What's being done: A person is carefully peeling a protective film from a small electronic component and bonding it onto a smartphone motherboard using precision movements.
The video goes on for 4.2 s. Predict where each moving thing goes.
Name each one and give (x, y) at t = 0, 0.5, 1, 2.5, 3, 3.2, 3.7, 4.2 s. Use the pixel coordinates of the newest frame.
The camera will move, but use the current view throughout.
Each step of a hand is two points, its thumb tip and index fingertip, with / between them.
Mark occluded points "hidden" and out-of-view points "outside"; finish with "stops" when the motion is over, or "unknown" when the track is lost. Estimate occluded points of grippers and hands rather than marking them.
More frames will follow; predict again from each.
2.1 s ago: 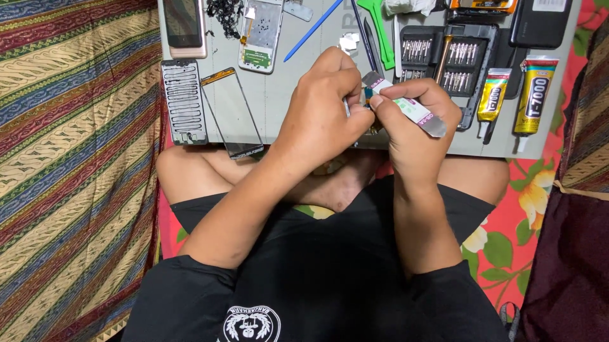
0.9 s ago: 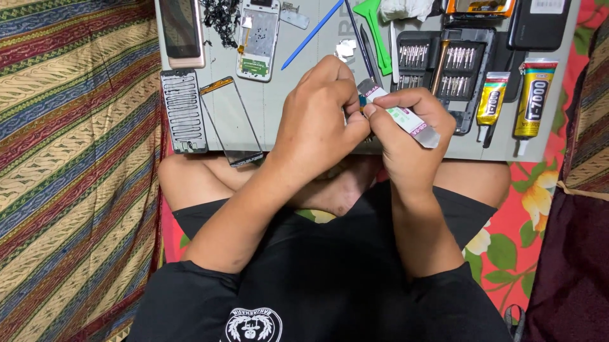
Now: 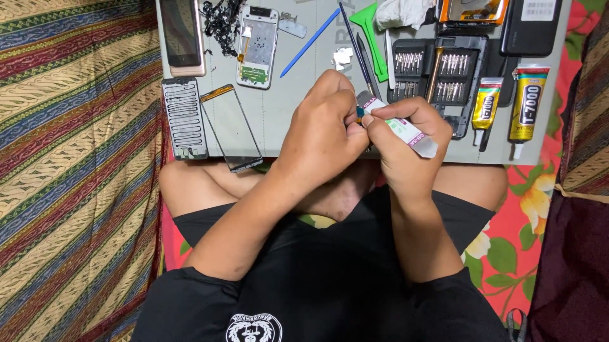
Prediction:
opened smartphone chassis with blue motherboard: (358, 118) (351, 123) (350, 129) (338, 124) (324, 134) stops
flat metal pry tool with white label: (397, 124) (397, 124) (400, 123) (379, 125) (357, 110) (351, 117) (354, 122) (353, 122)
left hand: (357, 124)/(346, 128) (356, 130)/(354, 119) (356, 141)/(355, 115) (341, 125)/(344, 115) (293, 121)/(289, 108) (294, 123)/(288, 111) (296, 126)/(298, 118) (295, 128)/(298, 119)
right hand: (374, 123)/(380, 119) (374, 121)/(380, 118) (380, 120)/(386, 114) (351, 136)/(368, 115) (302, 175)/(346, 109) (321, 154)/(341, 111) stops

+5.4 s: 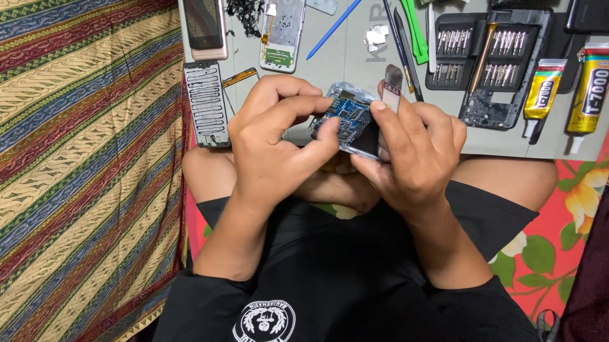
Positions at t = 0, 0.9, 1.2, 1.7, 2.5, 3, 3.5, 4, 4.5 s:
opened smartphone chassis with blue motherboard: (350, 123) (352, 130) (352, 132) (355, 127) (361, 117) (363, 118) (361, 115) (335, 98) (337, 97)
flat metal pry tool with white label: (389, 112) (388, 119) (392, 120) (404, 120) (405, 110) (424, 107) (421, 114) (343, 118) (374, 111)
left hand: (333, 121)/(326, 100) (328, 128)/(326, 115) (330, 131)/(328, 116) (335, 127)/(325, 112) (330, 116)/(314, 92) (338, 107)/(326, 94) (337, 98)/(323, 79) (315, 80)/(312, 57) (308, 86)/(307, 62)
right hand: (349, 141)/(375, 104) (344, 146)/(377, 114) (346, 150)/(379, 117) (349, 144)/(381, 113) (355, 133)/(381, 99) (355, 134)/(382, 102) (344, 138)/(382, 95) (318, 128)/(355, 73) (374, 79)/(387, 74)

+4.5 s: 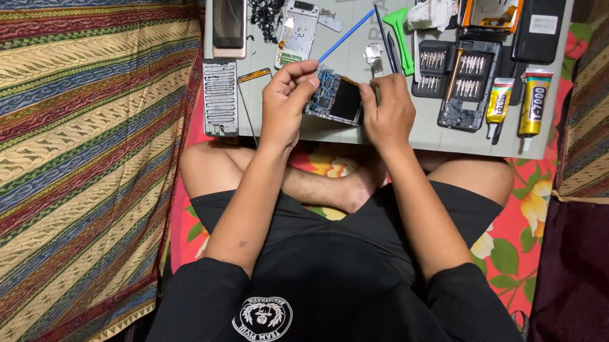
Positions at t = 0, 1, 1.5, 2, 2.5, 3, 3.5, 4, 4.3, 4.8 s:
opened smartphone chassis with blue motherboard: (334, 97) (355, 109) (360, 112) (371, 117) (373, 120) (368, 125) (368, 122) (370, 126) (365, 134) (359, 135)
left hand: (313, 84)/(314, 65) (349, 109)/(350, 86) (362, 111)/(358, 82) (373, 125)/(362, 90) (377, 127)/(368, 110) (362, 119)/(363, 108) (359, 113)/(363, 105) (357, 118)/(361, 111) (364, 134)/(364, 116) (351, 133)/(354, 120)
right hand: (364, 85)/(372, 85) (334, 143)/(368, 90) (358, 126)/(369, 95) (388, 120)/(384, 105) (395, 120)/(389, 113) (393, 115)/(380, 114) (391, 119)/(375, 117) (387, 132)/(374, 128) (373, 119)/(379, 131) (369, 131)/(366, 137)

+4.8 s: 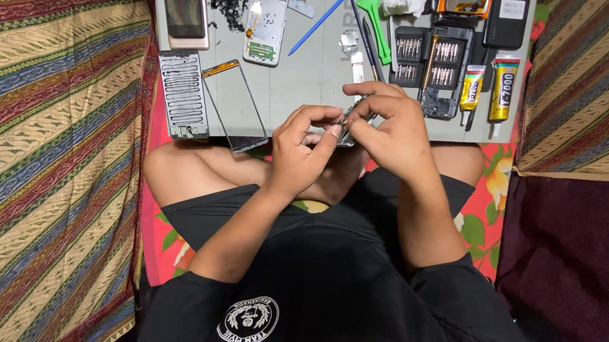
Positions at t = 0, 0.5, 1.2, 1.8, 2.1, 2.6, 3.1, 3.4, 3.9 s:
opened smartphone chassis with blue motherboard: (344, 127) (342, 125) (339, 127) (331, 135) (331, 138) (328, 142) (329, 140) (323, 142) (322, 131)
left hand: (336, 125)/(339, 112) (333, 125)/(333, 121) (327, 129)/(329, 133) (318, 128)/(318, 126) (304, 154)/(317, 136) (313, 144)/(314, 131) (305, 124)/(300, 115) (314, 165)/(299, 125) (310, 153)/(297, 111)
right hand: (354, 122)/(352, 128) (349, 121)/(349, 129) (346, 123)/(346, 132) (355, 138)/(358, 142) (354, 133)/(344, 130) (348, 142)/(340, 138) (350, 130)/(341, 127) (345, 135)/(339, 131) (359, 118)/(351, 114)

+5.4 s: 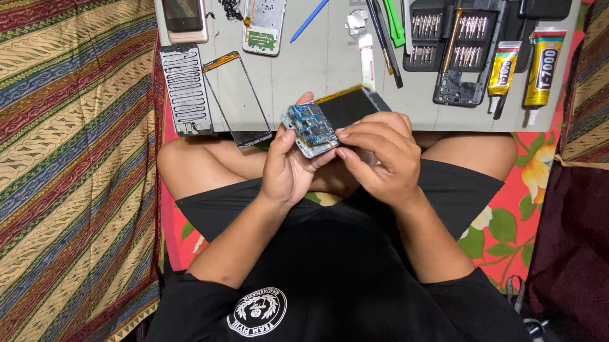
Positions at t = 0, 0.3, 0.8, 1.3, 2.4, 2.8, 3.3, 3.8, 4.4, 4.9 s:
opened smartphone chassis with blue motherboard: (333, 119) (329, 124) (328, 119) (334, 95) (341, 75) stops
left hand: (292, 131)/(306, 98) (285, 123)/(315, 111) (309, 138)/(300, 97) (314, 125)/(307, 79) (327, 96)/(322, 76) (335, 89)/(336, 88) (335, 85)/(335, 83) (335, 85)/(334, 81) (336, 80)/(337, 84) (338, 78)/(338, 79)
right hand: (337, 146)/(338, 137) (342, 144)/(339, 140) (331, 154)/(343, 124) (361, 93)/(361, 77) (354, 82)/(356, 68) (354, 81)/(357, 69) (366, 78)/(360, 67) (367, 80)/(366, 69) stops

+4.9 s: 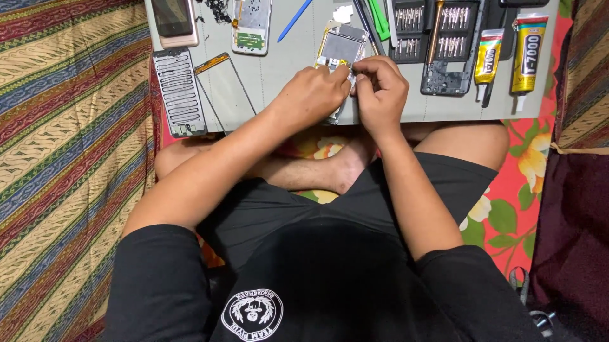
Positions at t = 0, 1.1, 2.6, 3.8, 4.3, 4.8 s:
silver tweezers: (392, 21) (392, 21) (392, 21) (393, 11) (343, 6) outside
left hand: (331, 81)/(331, 82) (335, 86)/(333, 82) (335, 102)/(332, 78) (356, 119)/(323, 75) stops
right hand: (362, 79)/(357, 70) (364, 80)/(356, 69) (394, 30)/(404, 26) (411, 31)/(415, 17) (346, 11)/outside outside

